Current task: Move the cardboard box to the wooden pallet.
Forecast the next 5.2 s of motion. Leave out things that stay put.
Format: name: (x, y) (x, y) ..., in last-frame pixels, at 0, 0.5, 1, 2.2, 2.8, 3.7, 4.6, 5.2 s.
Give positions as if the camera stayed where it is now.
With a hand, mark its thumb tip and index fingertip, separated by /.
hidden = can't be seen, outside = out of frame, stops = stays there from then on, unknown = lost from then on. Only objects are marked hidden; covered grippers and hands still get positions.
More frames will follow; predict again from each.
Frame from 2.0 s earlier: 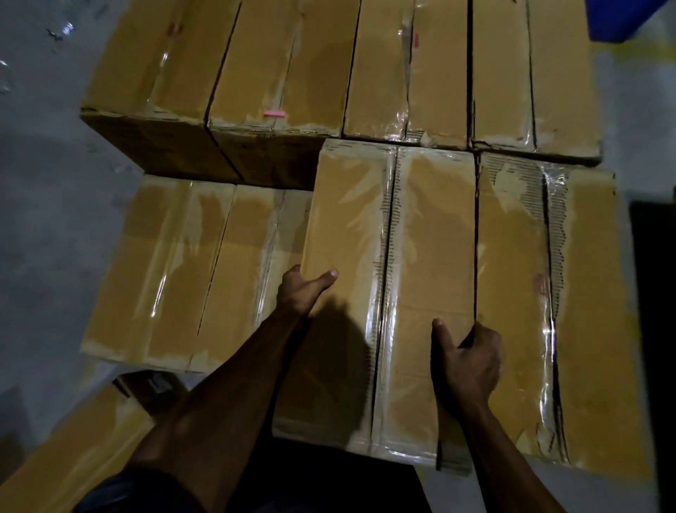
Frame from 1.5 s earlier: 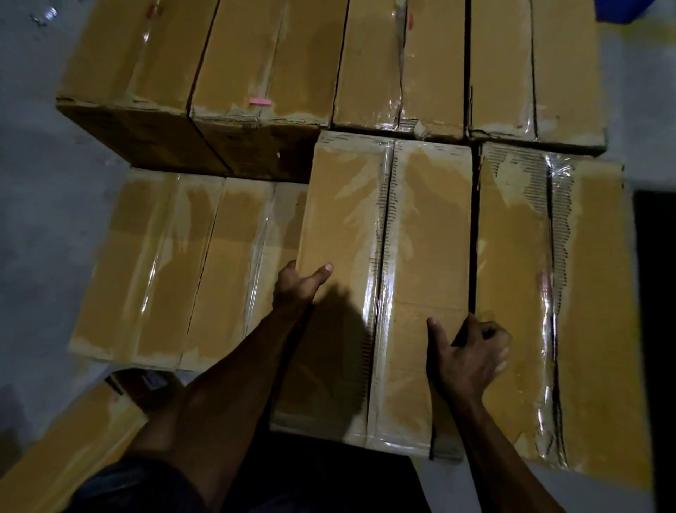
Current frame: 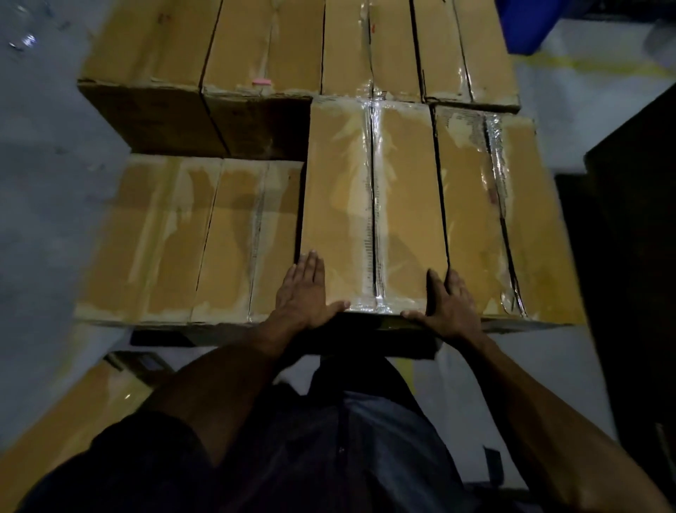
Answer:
brown cardboard box with clear tape: (374, 201) (375, 199) (373, 200) (338, 220) (336, 225) (357, 201) (360, 201) (369, 197)
left hand: (350, 299)/(317, 253) (328, 311)/(323, 262) (328, 310)/(323, 262) (457, 187)/(433, 164) (453, 190)/(427, 178) (459, 319)/(434, 270) (450, 312)/(442, 267) (415, 274)/(385, 272)
right hand: (400, 312)/(433, 269) (434, 311)/(432, 272) (431, 313)/(429, 272) (500, 159)/(534, 152) (499, 158)/(532, 149) (479, 326)/(479, 275) (476, 317)/(472, 276) (447, 263)/(437, 253)

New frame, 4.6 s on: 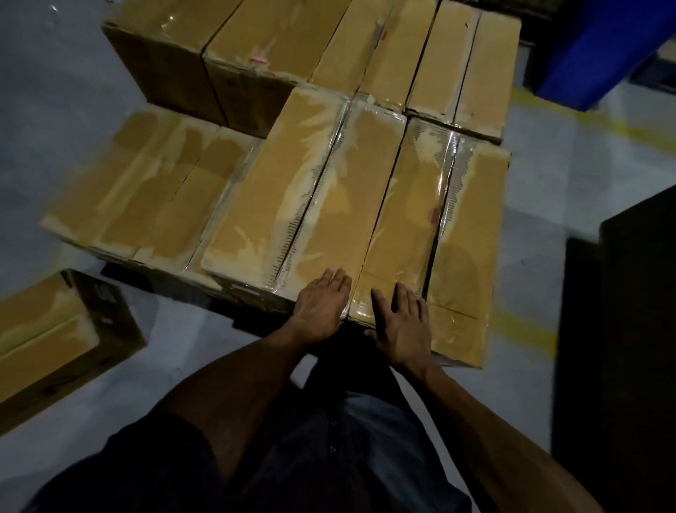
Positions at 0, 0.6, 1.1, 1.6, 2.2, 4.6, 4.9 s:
brown cardboard box with yellowish tape: (48, 338) (48, 338) (48, 338) (48, 338) (48, 338) outside outside
left hand: (342, 314)/(349, 268) (293, 256)/(276, 250) (94, 337)/(95, 347) outside outside outside outside
right hand: (364, 327)/(377, 286) (328, 255)/(337, 249) (173, 304)/(187, 284) outside/(35, 297) outside outside outside

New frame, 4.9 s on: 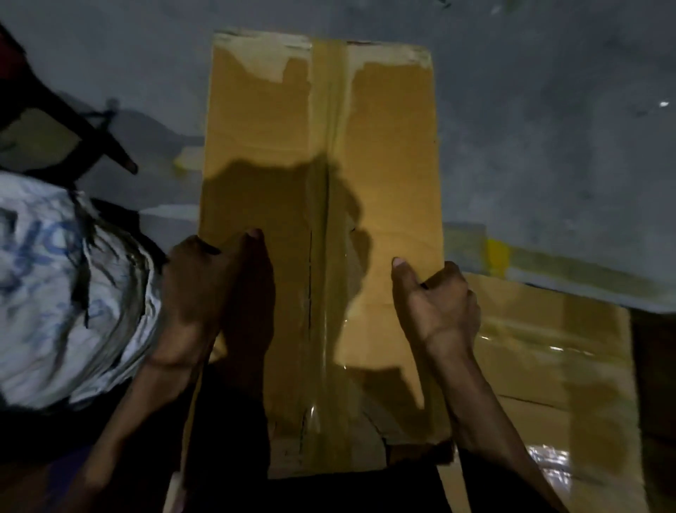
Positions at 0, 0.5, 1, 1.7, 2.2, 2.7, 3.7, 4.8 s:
brown cardboard box with yellowish tape: (325, 254) (421, 293) (594, 298) (635, 328) (619, 401) (595, 466) (567, 510) (547, 494)
left hand: (250, 225)/(228, 277) (335, 257)/(289, 274) (639, 237)/(513, 237) outside/(642, 207) outside/(652, 271) outside/(670, 369) outside/(648, 456) (673, 502)/(616, 441)
right hand: (403, 255)/(429, 272) (562, 404)/(564, 426) outside outside outside outside outside outside

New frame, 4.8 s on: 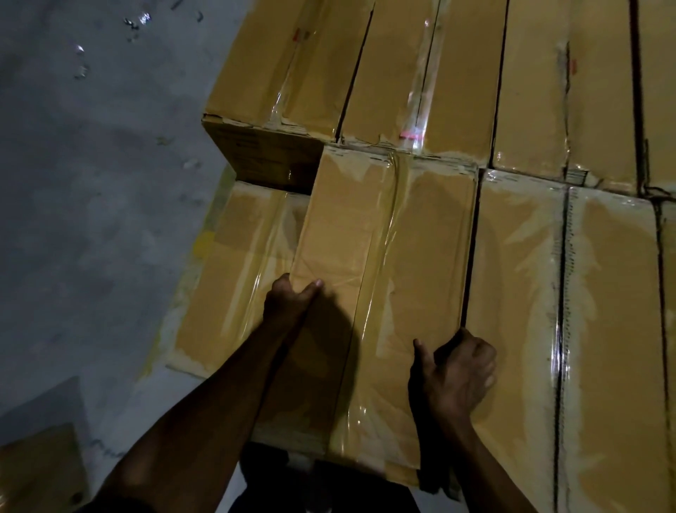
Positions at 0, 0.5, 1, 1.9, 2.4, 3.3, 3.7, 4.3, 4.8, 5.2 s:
brown cardboard box with yellowish tape: (372, 307) (375, 302) (383, 278) (387, 254) (389, 257) (407, 251) (407, 251) hidden hidden hidden
left hand: (325, 276)/(298, 282) (326, 276)/(296, 277) (326, 302)/(286, 277) (281, 440)/(262, 369) (287, 442)/(265, 368) (81, 493)/(59, 463) outside outside outside outside
right hand: (420, 342)/(464, 336) (420, 349)/(452, 328) (419, 356)/(444, 331) (410, 457)/(428, 413) (402, 456)/(426, 418) (162, 441)/(187, 393) (5, 450)/(36, 410) outside outside outside

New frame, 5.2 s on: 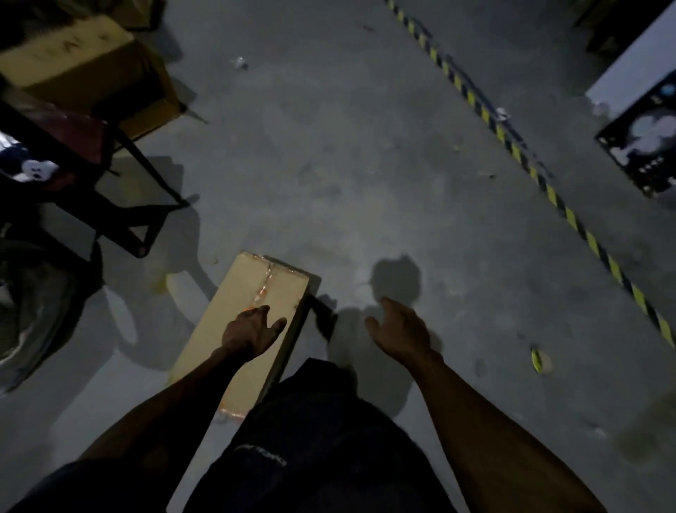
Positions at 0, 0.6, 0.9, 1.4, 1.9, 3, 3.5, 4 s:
tan cardboard box with orange tape: (245, 323) (245, 323) (245, 323) (245, 323) (245, 323) (244, 327) (244, 321) (214, 307)
left hand: (283, 318)/(263, 308) (281, 250)/(259, 262) (291, 224)/(273, 248) (248, 257)/(243, 291) (220, 305)/(242, 320) (275, 330)/(284, 330) (265, 328)/(278, 330) (246, 319)/(280, 332)
right hand: (366, 317)/(383, 297) (336, 189)/(333, 178) (317, 162)/(306, 155) (242, 206)/(232, 205) (180, 253)/(165, 255) (226, 308)/(217, 308) (223, 307)/(216, 303) (172, 287)/(162, 285)

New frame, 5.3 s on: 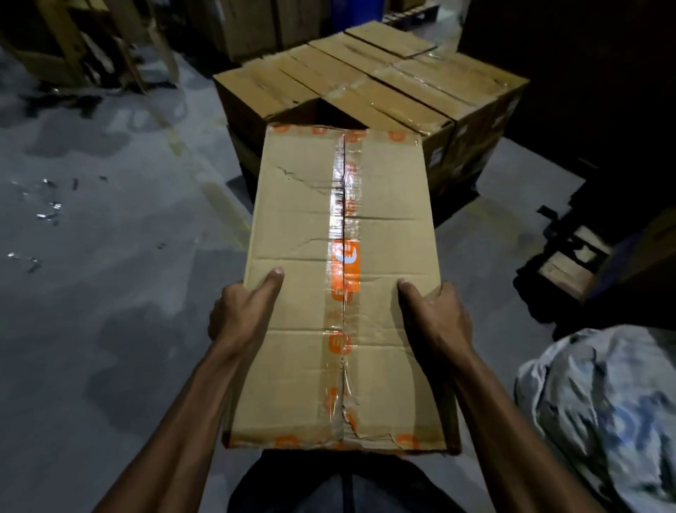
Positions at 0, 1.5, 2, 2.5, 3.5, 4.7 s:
tan cardboard box with orange tape: (344, 273) (328, 120) (335, 125) (334, 137) (333, 142) (336, 133)
left hand: (276, 264)/(259, 283) (300, 110)/(293, 147) (314, 124)/(311, 148) (318, 145)/(315, 154) (320, 151)/(306, 164) (348, 185)/(323, 169)
right hand: (407, 279)/(427, 293) (352, 105)/(364, 117) (355, 110)/(363, 119) (355, 125)/(366, 132) (364, 143)/(361, 138) (387, 161)/(380, 144)

